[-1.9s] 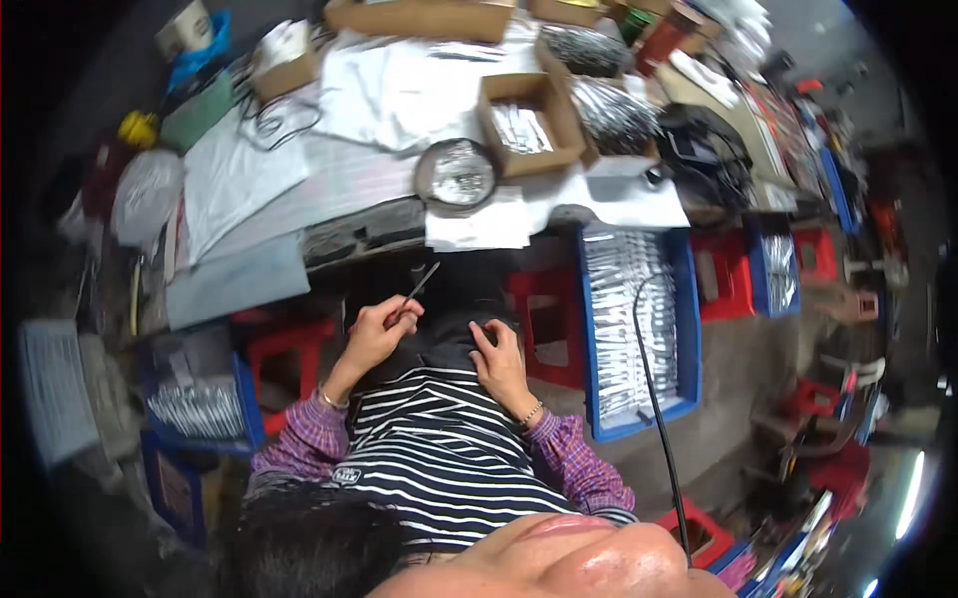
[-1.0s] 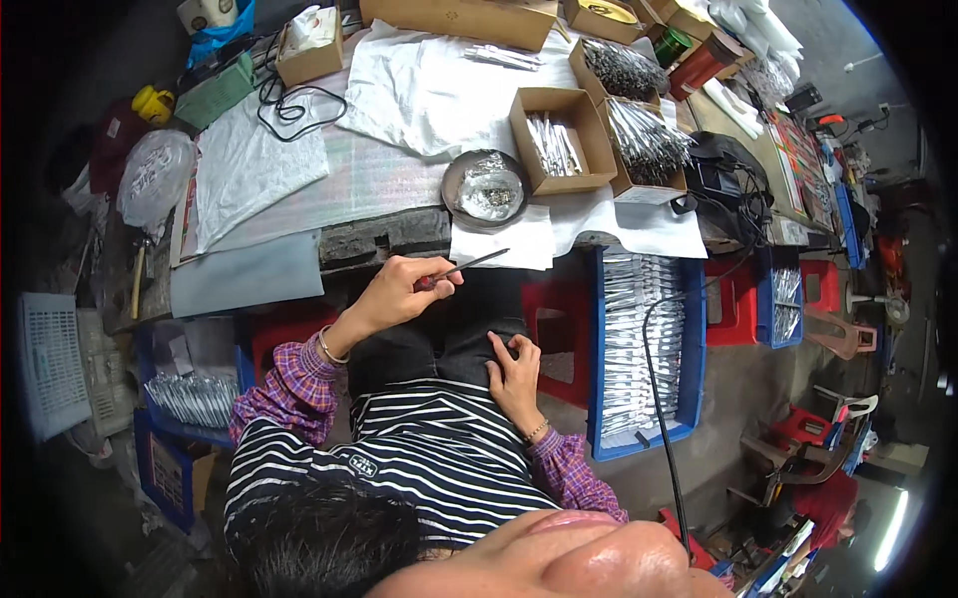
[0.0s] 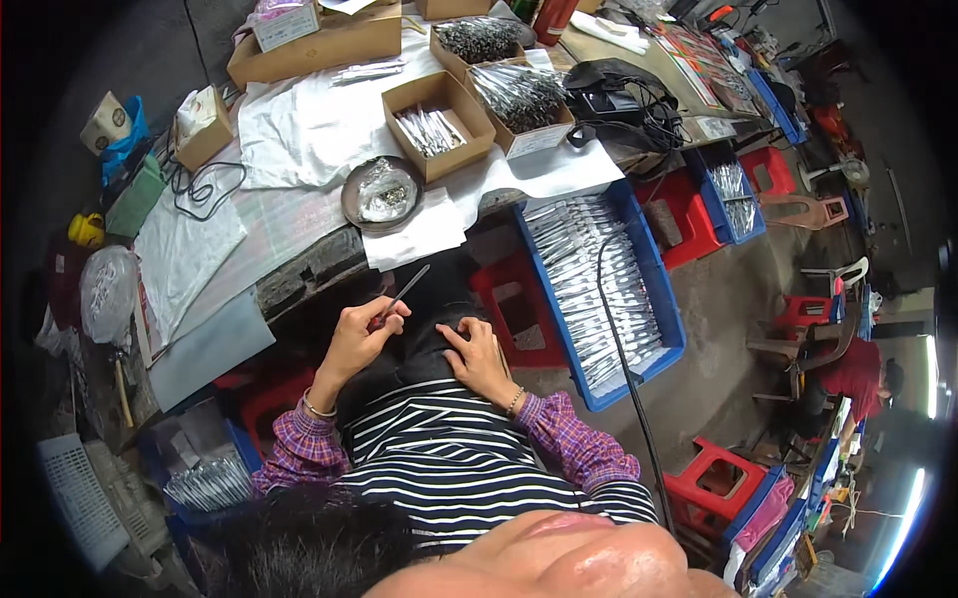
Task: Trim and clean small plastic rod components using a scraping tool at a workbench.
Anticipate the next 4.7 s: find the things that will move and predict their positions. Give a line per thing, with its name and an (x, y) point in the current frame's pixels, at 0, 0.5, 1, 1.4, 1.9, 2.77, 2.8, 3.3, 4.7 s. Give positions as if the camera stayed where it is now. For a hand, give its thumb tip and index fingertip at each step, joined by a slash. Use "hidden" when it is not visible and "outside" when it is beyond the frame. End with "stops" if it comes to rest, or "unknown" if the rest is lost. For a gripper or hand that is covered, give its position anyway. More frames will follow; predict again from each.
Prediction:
red-handled metal scraping tool: (401, 293) (374, 289) (389, 303) (404, 313) (376, 295) (344, 53) (342, 53) (346, 60) (339, 300)
left hand: (400, 318)/(403, 312) (382, 321)/(386, 318) (394, 333)/(400, 330) (402, 341)/(408, 336) (390, 313)/(397, 307) (341, 79)/(337, 76) (341, 78)/(337, 75) (342, 81)/(338, 82) (346, 338)/(345, 337)
right hand: (451, 353)/(442, 327) (461, 330)/(408, 297) (708, 384)/(471, 504) (724, 531)/outside (550, 548)/(448, 511) (423, 376)/(409, 368) (423, 376)/(408, 368) (419, 375)/(410, 371) (425, 361)/(409, 359)

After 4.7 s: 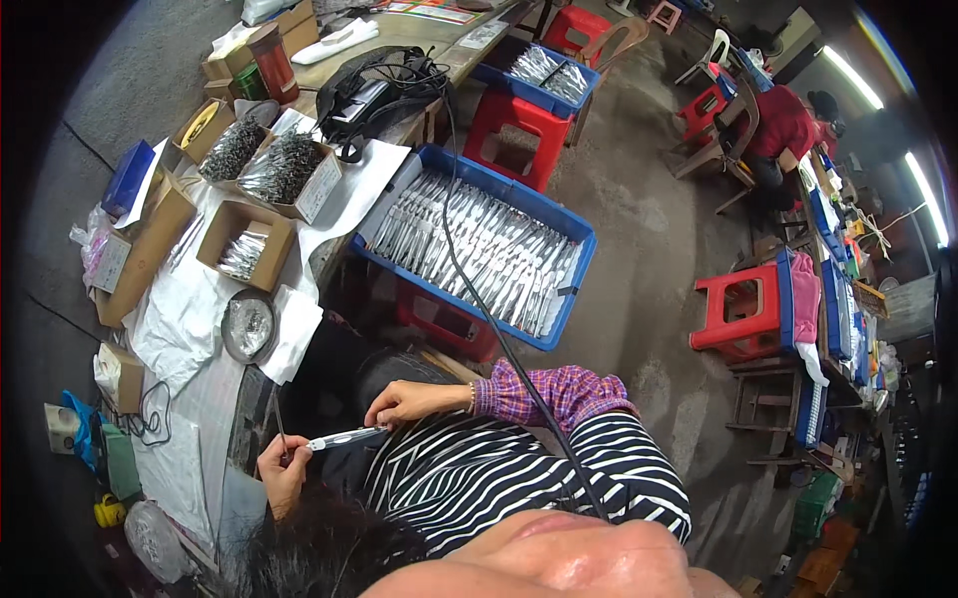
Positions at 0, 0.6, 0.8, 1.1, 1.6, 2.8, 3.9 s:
red-handled metal scraping tool: (280, 425) (314, 419) (319, 418) (329, 415) (340, 412) (340, 411) (327, 408)
slim silver rod component with white tip: (347, 437) (374, 433) (379, 434) (382, 433) (380, 430) (375, 430) (381, 394)
left hand: (306, 448)/(305, 447) (336, 444)/(333, 442) (341, 443)/(337, 440) (349, 440)/(344, 436) (355, 437)/(352, 433) (358, 436)/(355, 432) (353, 428)/(353, 422)
right hand: (378, 419)/(368, 426) (367, 425)/(367, 439) (368, 426)/(368, 442) (368, 429)/(369, 442) (372, 434)/(373, 443) (373, 432)/(381, 442) (383, 397)/(377, 400)

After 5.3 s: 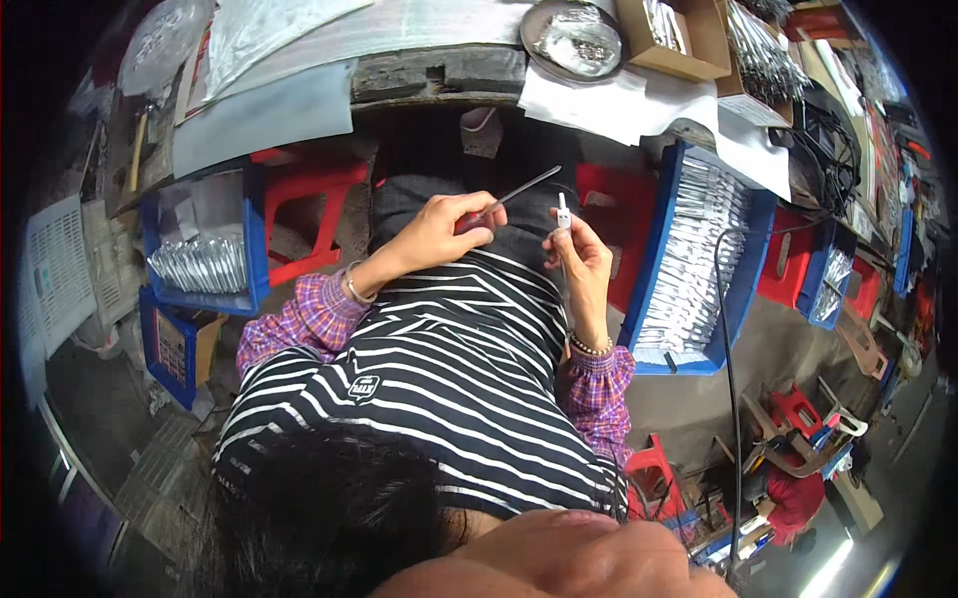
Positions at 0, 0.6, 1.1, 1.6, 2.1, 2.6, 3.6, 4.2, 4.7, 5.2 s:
red-handled metal scraping tool: (509, 196) (505, 226) (513, 234) (514, 238) (511, 240) (514, 248) (509, 240) (515, 239) (521, 242) (520, 248)
slim silver rod component with white tip: (564, 232) (561, 231) (577, 230) stops
left hand: (488, 235)/(495, 223) (489, 253)/(498, 248) (484, 263)/(504, 233) (483, 262)/(498, 235) (482, 256)/(498, 240) (487, 256)/(502, 260) (487, 255)/(499, 238) (491, 260)/(509, 238) (497, 247)/(512, 236) (500, 257)/(513, 258)
right hand: (557, 230)/(552, 212) (555, 233)/(549, 218) (568, 228)/(564, 212) (576, 229)/(573, 214) (575, 235)/(583, 218) (573, 243)/(581, 221) (569, 237)/(575, 226) (574, 233)/(576, 218) (580, 234)/(592, 216) (577, 240)/(581, 226)

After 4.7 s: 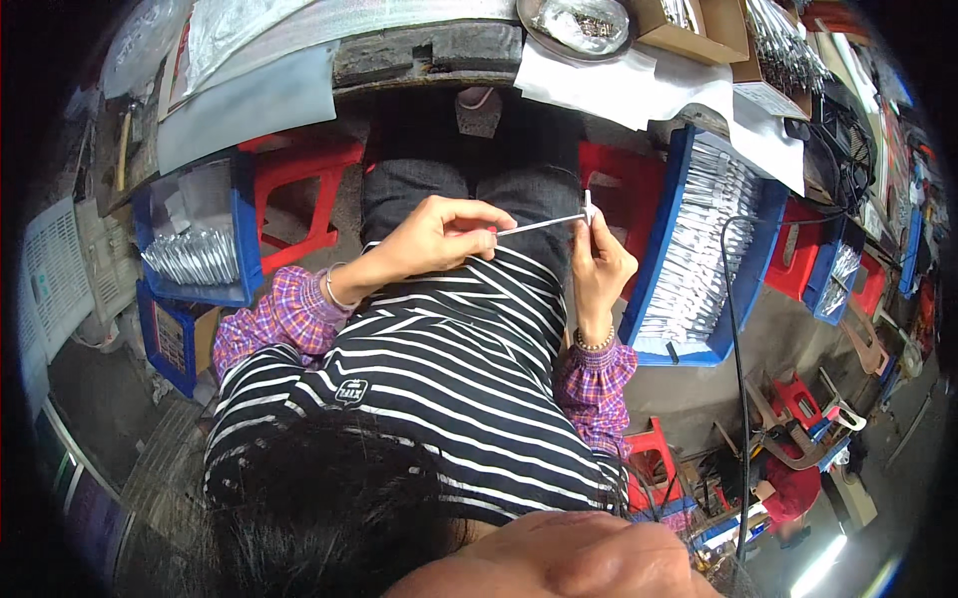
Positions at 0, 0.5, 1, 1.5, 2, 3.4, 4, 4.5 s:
red-handled metal scraping tool: (518, 230) (517, 236) (511, 235) (518, 209) (558, 185) (542, 176) (152, 196) (169, 190)
slim silver rod component with white tip: (588, 218) (582, 222) (575, 221) (589, 199) (559, 210) (544, 215) (520, 200) (507, 196)
left hand: (492, 236)/(509, 224) (495, 246)/(510, 246) (491, 249)/(505, 235) (494, 232)/(504, 216) (529, 222)/(540, 199) (529, 221)/(528, 196) (181, 186)/(180, 181) (184, 197)/(184, 198)
right hand: (582, 221)/(594, 202) (578, 227)/(583, 213) (569, 227)/(573, 220) (582, 206)/(580, 189) (557, 210)/(558, 194) (557, 200)/(546, 193) (517, 178)/(506, 180) (499, 193)/(495, 192)

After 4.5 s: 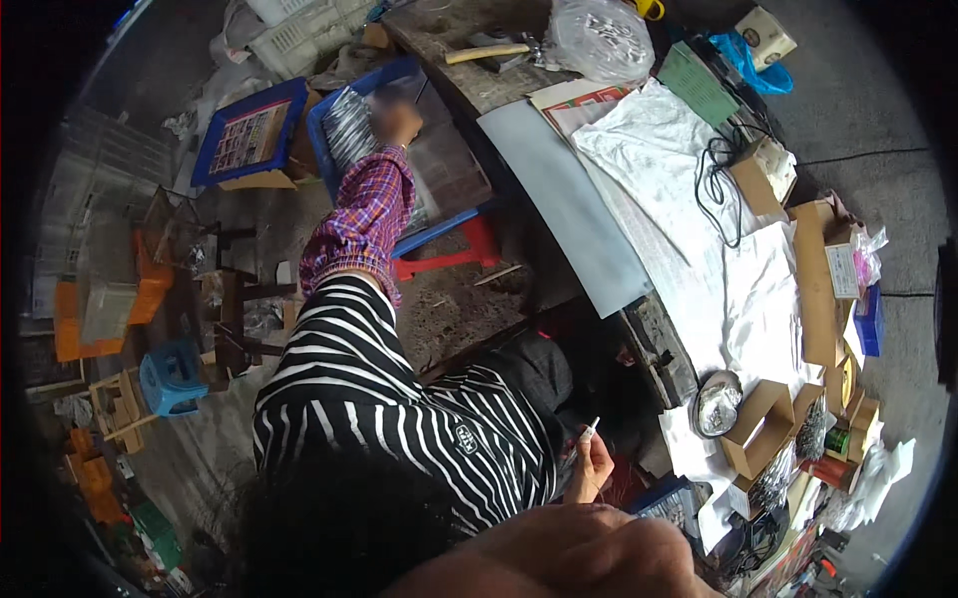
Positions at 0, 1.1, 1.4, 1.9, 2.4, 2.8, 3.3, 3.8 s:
red-handled metal scraping tool: (418, 97) (568, 335) (616, 430) (608, 460) (634, 394) (629, 416) (507, 223) (410, 98)
slim silver rod component with white tip: (585, 438) (586, 435) (574, 441) (565, 456) (587, 456) (576, 459) (579, 449) (581, 457)
small white sponge pad: hidden (464, 158) (599, 432) (601, 442) (614, 406) (619, 406) (512, 219) (403, 125)
left hand: (413, 119)/(410, 117) (456, 162)/(458, 152) (592, 423)/(603, 410) (596, 438)/(603, 432) (609, 414)/(618, 401) (613, 412)/(619, 401) (502, 217)/(502, 196) (402, 118)/(392, 103)
right hand: (586, 434)/(580, 428) (581, 433)/(591, 416) (581, 434)/(587, 420) (572, 445)/(574, 432) (605, 452)/(598, 430) (600, 453)/(580, 427) (587, 444)/(598, 424) (588, 451)/(595, 433)

